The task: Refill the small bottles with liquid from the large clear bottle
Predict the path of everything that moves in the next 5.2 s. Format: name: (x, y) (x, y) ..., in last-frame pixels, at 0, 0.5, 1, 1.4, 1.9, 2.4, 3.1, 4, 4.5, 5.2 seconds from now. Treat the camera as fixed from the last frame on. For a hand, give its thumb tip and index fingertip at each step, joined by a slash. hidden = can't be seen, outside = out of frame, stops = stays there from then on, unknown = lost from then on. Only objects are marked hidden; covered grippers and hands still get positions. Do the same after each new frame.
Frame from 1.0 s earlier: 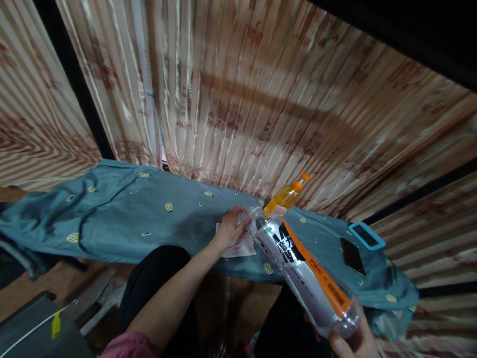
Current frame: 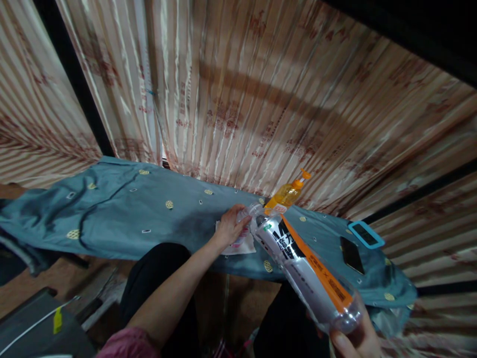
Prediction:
right hand: (331, 317)/(333, 281) (332, 319)/(334, 279) (328, 322)/(333, 281) (322, 323)/(331, 279) (323, 325)/(330, 278) (328, 322)/(334, 281) (325, 319)/(334, 278) stops

